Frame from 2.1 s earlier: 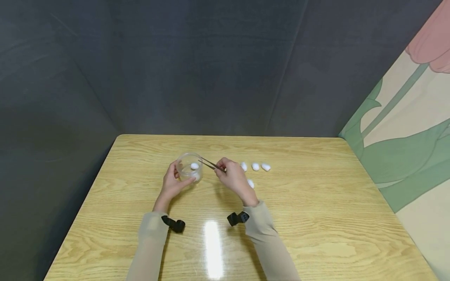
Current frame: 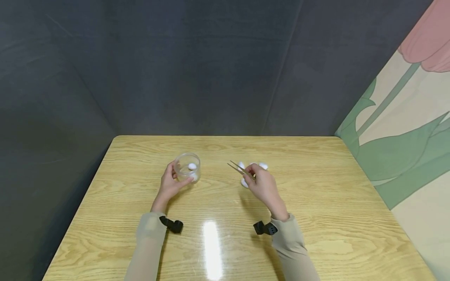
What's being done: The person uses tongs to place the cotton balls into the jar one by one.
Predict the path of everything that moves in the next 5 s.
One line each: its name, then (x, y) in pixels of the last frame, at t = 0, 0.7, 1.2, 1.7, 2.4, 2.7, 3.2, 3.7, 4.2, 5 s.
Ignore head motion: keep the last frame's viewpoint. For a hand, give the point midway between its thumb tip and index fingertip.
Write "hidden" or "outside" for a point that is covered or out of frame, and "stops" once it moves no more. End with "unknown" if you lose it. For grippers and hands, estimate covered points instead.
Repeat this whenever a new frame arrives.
metal tweezers: (240, 169) (249, 172) (252, 174) (256, 178) (257, 184) (257, 186) (257, 187) (256, 187) (258, 183) (256, 179)
white cotton ball: (245, 183) (245, 183) (245, 183) (245, 183) (245, 183) (245, 183) (246, 183) (247, 183) (247, 178) (244, 174)
right hand: (250, 175) (257, 177) (262, 179) (265, 183) (267, 189) (267, 190) (266, 192) (266, 192) (266, 188) (264, 183)

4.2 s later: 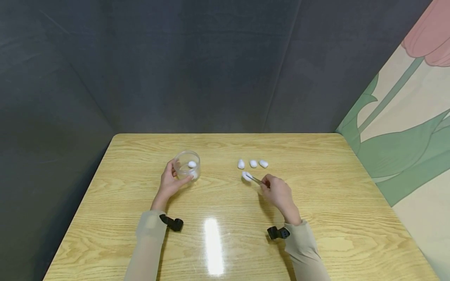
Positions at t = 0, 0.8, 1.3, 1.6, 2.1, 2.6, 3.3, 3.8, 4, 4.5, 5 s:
metal tweezers: (258, 181) (256, 177) (252, 175) (250, 174) (245, 171) (239, 168) (232, 166) (227, 164) (226, 165) (222, 163) (219, 163)
white cotton ball: (247, 176) (244, 172) (241, 169) (238, 167) (233, 165) (227, 162) (219, 160) (215, 158) (213, 158) (210, 157) (206, 157)
right hand: (267, 186) (264, 181) (261, 180) (258, 178) (253, 175) (247, 173) (240, 170) (235, 169) (234, 169) (230, 167) (227, 167)

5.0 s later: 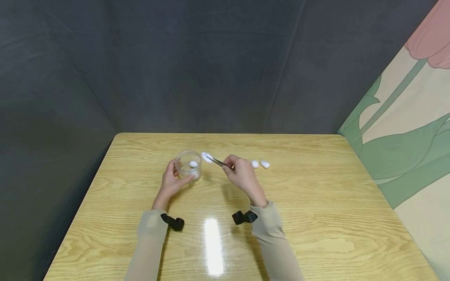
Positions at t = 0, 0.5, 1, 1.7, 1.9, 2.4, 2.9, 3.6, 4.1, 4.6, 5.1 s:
metal tweezers: (220, 163) (218, 163) (215, 163) (210, 164) (208, 164) (204, 164) (203, 165) (201, 166) (203, 164) (208, 163) (214, 161)
white cotton ball: (207, 157) (204, 157) (201, 158) (196, 158) (195, 158) (192, 159) (190, 161) (183, 170) stops
right hand: (229, 167) (226, 167) (223, 167) (218, 167) (216, 167) (213, 167) (211, 168) (210, 170) (212, 168) (216, 167) (222, 166)

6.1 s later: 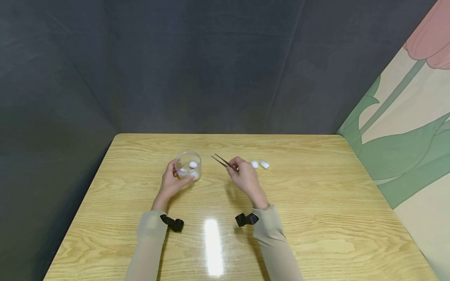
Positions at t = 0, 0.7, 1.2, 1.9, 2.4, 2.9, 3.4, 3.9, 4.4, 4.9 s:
metal tweezers: (225, 162) (230, 163) (238, 164) (244, 165) (248, 165) (253, 167) (258, 168) (263, 169) (270, 170) (274, 170)
right hand: (233, 167) (239, 169) (247, 169) (252, 170) (258, 171) (262, 172) (266, 173) (271, 173) (278, 174) (282, 174)

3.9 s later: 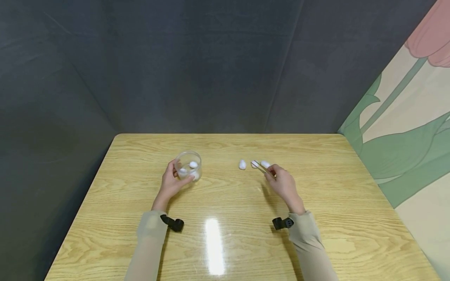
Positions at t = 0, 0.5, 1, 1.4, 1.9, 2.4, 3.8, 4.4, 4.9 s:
metal tweezers: (263, 169) (270, 169) (274, 170) (276, 171) (275, 173) (274, 171) (274, 166) stops
white cotton ball: (265, 164) (265, 164) (265, 164) (265, 164) (265, 164) (264, 162) (264, 155) (264, 153) (262, 151)
right hand: (272, 173) (278, 174) (282, 174) (286, 177) (283, 179) (281, 177) (283, 171) stops

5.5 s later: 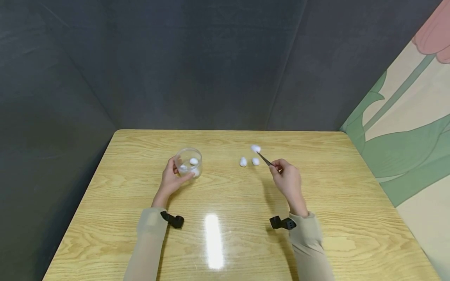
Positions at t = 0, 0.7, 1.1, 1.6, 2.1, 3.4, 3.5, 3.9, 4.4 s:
metal tweezers: (266, 161) (260, 162) (256, 160) (250, 160) (244, 159) (228, 160) (227, 159) (223, 159) (218, 160)
white cotton ball: (256, 148) (248, 149) (245, 148) (237, 146) (231, 146) (215, 147) (213, 147) (209, 149) (205, 149)
right hand: (276, 166) (269, 167) (265, 166) (260, 164) (254, 164) (238, 164) (237, 164) (232, 164) (228, 164)

